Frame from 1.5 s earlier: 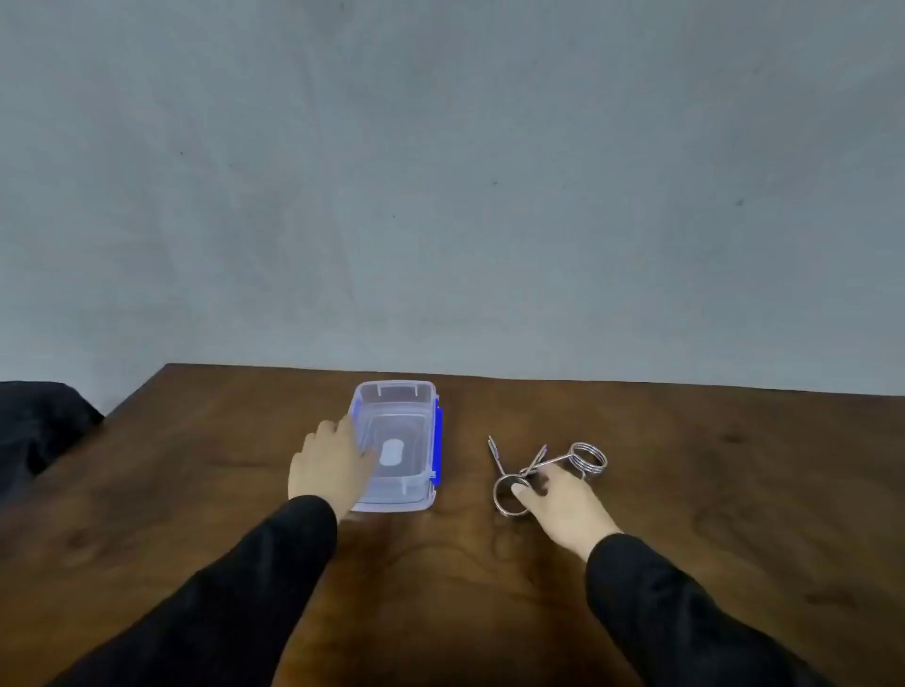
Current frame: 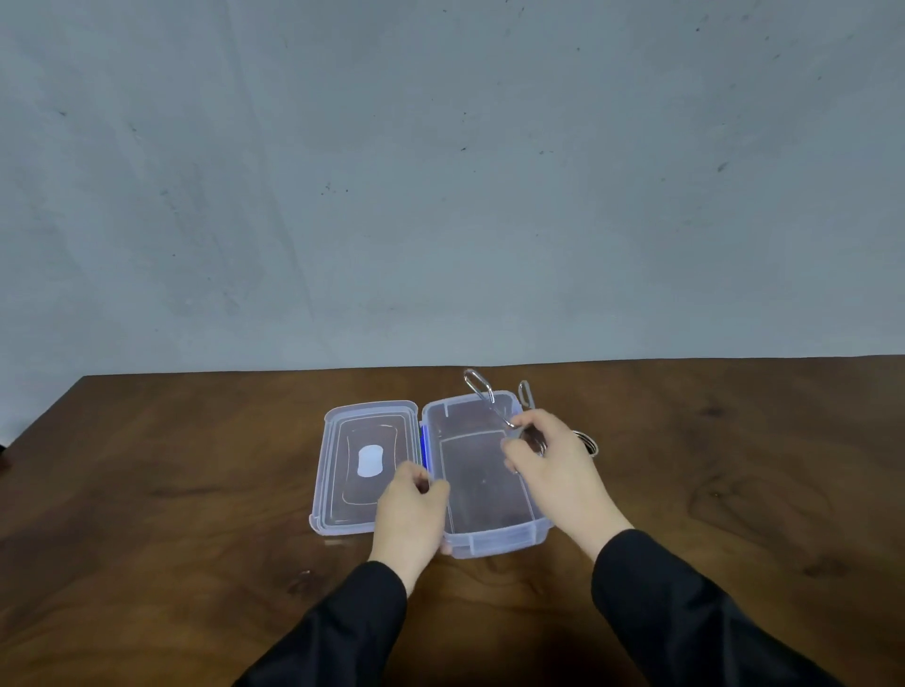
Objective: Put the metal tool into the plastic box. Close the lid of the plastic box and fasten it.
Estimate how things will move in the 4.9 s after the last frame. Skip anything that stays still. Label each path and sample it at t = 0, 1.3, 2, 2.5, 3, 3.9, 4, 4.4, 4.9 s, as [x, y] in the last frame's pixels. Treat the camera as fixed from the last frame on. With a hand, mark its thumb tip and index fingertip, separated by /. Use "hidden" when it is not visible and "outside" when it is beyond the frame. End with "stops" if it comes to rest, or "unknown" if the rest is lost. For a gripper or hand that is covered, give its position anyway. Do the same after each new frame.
clear plastic box with blue latches: [484, 475] [455, 478] [466, 477] [467, 475] [472, 481] stops
clear plastic lid with label: [369, 465] [369, 465] [369, 465] [369, 465] [350, 463] [468, 435] [472, 445] [470, 459] [473, 466]
metal spring clamp: [509, 418] [448, 497] [448, 497] [448, 497] [448, 497] hidden hidden hidden hidden
metal spring clamp: [585, 445] [585, 445] [557, 427] [446, 456] [449, 460] hidden hidden hidden hidden
left hand: [436, 480]/[436, 482] [415, 468]/[401, 438] [422, 468]/[412, 438] [422, 470]/[420, 440] [404, 524]/[395, 514] [414, 446]/[424, 429] [427, 457]/[430, 437] [435, 475]/[431, 457] [440, 472]/[411, 451]
right hand: [507, 440]/[506, 426] [529, 422]/[542, 424] [548, 433]/[587, 409] [443, 465]/[460, 454] [437, 467]/[466, 458] [505, 426]/[498, 407] [507, 434]/[504, 416] [507, 453]/[501, 442] [512, 456]/[523, 447]

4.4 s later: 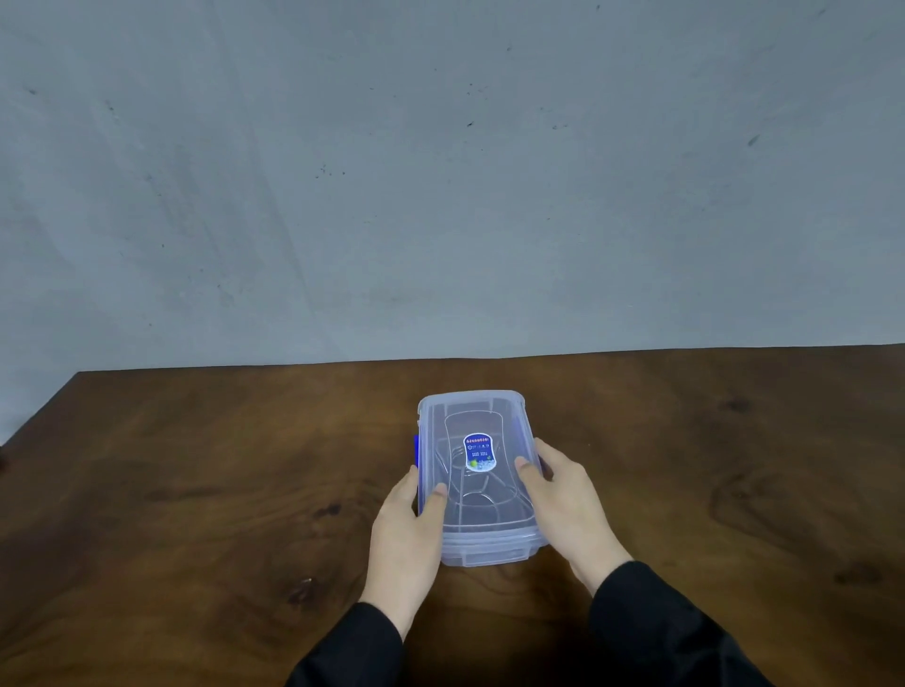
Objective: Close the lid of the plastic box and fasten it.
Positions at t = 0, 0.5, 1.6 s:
clear plastic box with blue latches: [479, 487] [479, 487] [476, 448]
clear plastic lid with label: [479, 460] [482, 466] [477, 429]
left hand: [442, 479]/[437, 460] [447, 476]/[417, 452] [447, 434]/[441, 413]
right hand: [519, 455]/[511, 442] [523, 457]/[534, 446] [511, 433]/[516, 413]

